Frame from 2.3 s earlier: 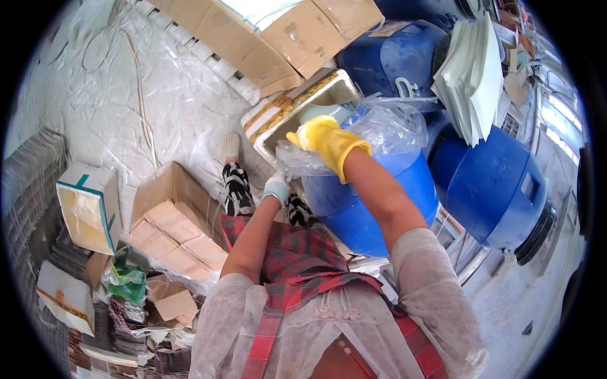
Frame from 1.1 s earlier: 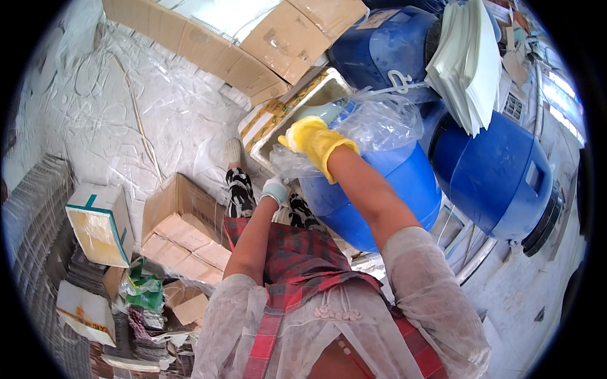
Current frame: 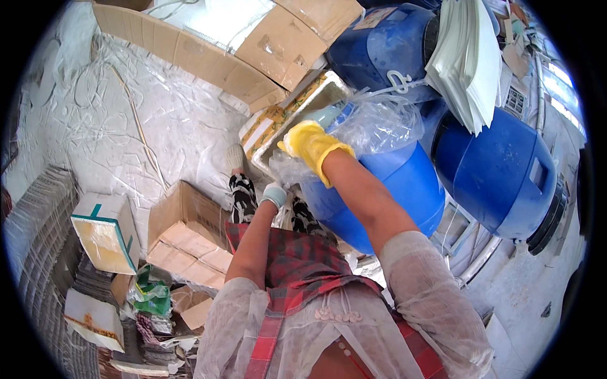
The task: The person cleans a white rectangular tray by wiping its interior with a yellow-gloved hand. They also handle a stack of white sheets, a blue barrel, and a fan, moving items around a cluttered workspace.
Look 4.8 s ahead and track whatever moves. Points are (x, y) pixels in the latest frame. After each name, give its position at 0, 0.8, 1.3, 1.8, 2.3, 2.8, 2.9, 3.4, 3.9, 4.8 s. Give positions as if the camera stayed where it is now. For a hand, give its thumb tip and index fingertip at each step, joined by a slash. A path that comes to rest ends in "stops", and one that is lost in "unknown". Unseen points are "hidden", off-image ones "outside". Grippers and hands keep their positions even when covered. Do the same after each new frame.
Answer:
blue jerrycan with clear plastic liner: (372, 172) (371, 172) (377, 189) (384, 215) (385, 223) (381, 200) (380, 203) (388, 217) (402, 231) (381, 209)
left hand: (288, 186)/(283, 186) (290, 187)/(286, 187) (297, 200)/(291, 195) (313, 219)/(308, 217) (324, 228)/(319, 224) (320, 225)/(315, 220) (320, 226)/(315, 221) (352, 233)/(357, 218) (347, 246)/(343, 238) (347, 246)/(349, 241)
right hand: (279, 143)/(292, 139) (281, 145)/(294, 141) (301, 185)/(320, 174) (334, 223)/(353, 214) (319, 222)/(310, 204) (327, 143)/(336, 136) (320, 143)/(325, 138) (384, 217)/(376, 211) (400, 250)/(398, 246) (384, 223)/(385, 224)

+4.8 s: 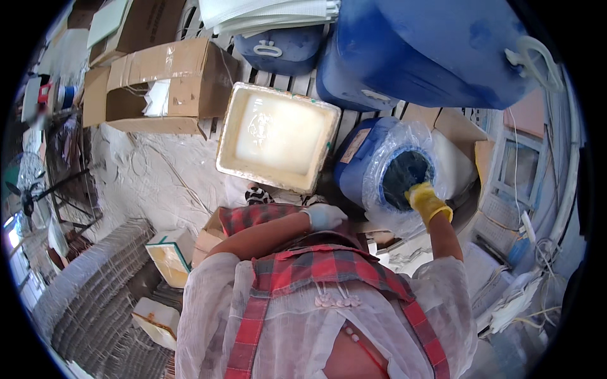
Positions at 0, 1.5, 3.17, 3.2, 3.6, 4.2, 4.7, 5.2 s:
left hand: (340, 224)/(346, 219) outside/(219, 2) outside outside outside outside outside (206, 9)/(224, 18)
right hand: (406, 190)/(413, 191) (363, 223)/(360, 221) (319, 209)/(320, 213) (319, 208)/(320, 212) (318, 173)/(314, 175) outside outside outside

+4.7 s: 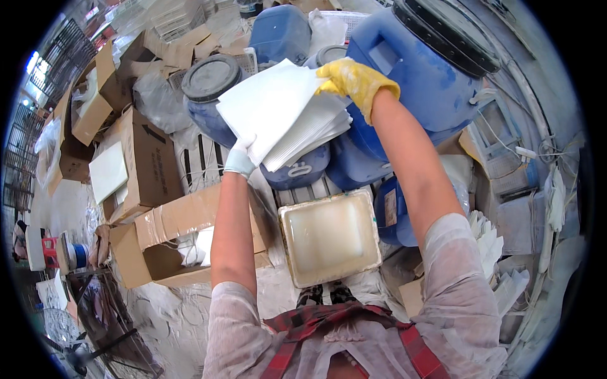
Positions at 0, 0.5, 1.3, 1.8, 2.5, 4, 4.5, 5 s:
white ribbed sheets: (269, 106) (269, 97) (281, 105) (277, 80) (331, 171) (329, 239) (324, 236) (323, 237)
left hand: (247, 133)/(256, 128) (235, 149)/(250, 153) (253, 127)/(259, 123) (236, 85)/(241, 77) (276, 248)/(255, 200) (305, 297)/(304, 293) (311, 310)/(306, 304) (291, 315)/(280, 305)
right hand: (325, 60)/(315, 68) (325, 68)/(323, 65) (336, 105)/(337, 96) (394, 110)/(384, 139) (395, 167)/(381, 154) (347, 236)/(345, 237) (341, 234)/(348, 231) (327, 243)/(317, 221)

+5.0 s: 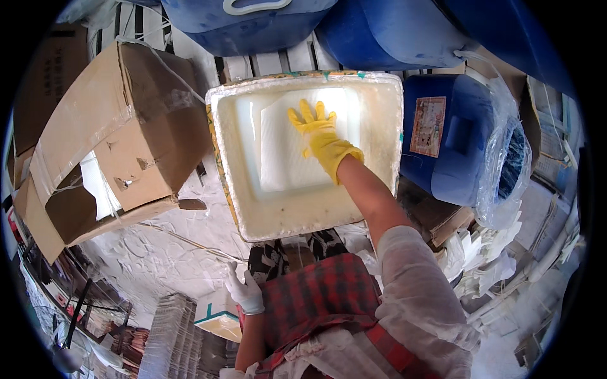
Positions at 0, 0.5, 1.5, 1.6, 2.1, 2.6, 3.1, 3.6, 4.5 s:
right hand: (307, 152)/(294, 112) (309, 153)/(295, 114) (286, 152)/(284, 139) (287, 151)/(286, 139) (322, 156)/(318, 124) (319, 137)/(317, 117) (293, 147)/(286, 133) (300, 155)/(296, 144) (287, 117)/(287, 120)

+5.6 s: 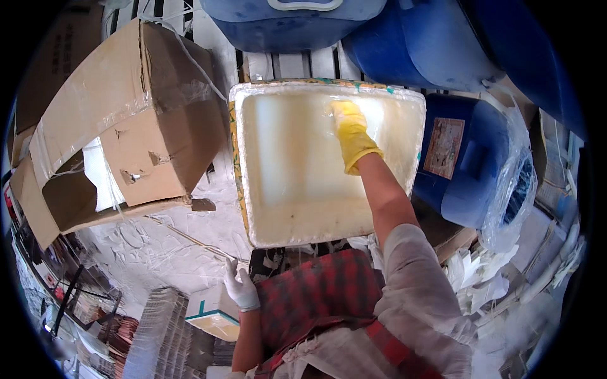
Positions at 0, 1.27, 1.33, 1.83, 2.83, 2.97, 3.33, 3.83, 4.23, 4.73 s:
white ribbed sheets: hidden hidden hidden hidden hidden hidden hidden (346, 235) (336, 168) (319, 141)
right hand: (331, 111)/(332, 108) (352, 172)/(350, 160) (355, 176)/(353, 165) (350, 188)/(348, 177) (355, 209)/(353, 199) (354, 204)/(352, 199) (395, 161)/(386, 150) (409, 190)/(391, 187) (385, 164)/(379, 165) (356, 135)/(364, 131)

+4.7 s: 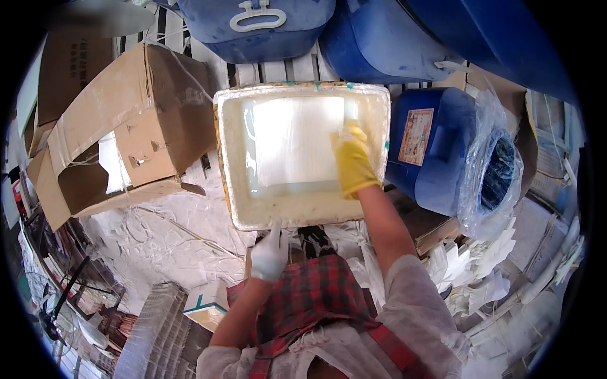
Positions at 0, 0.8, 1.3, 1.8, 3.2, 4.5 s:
left hand: (284, 238)/(274, 219) (250, 256)/(237, 238) (241, 257)/(227, 242) (236, 255)/(224, 240) (247, 258)/(236, 244) (252, 257)/(242, 242)
right hand: (332, 133)/(341, 130) (271, 145)/(264, 115) (281, 139)/(280, 124) (311, 145)/(317, 112) (318, 130)/(317, 117) (299, 138)/(300, 132)

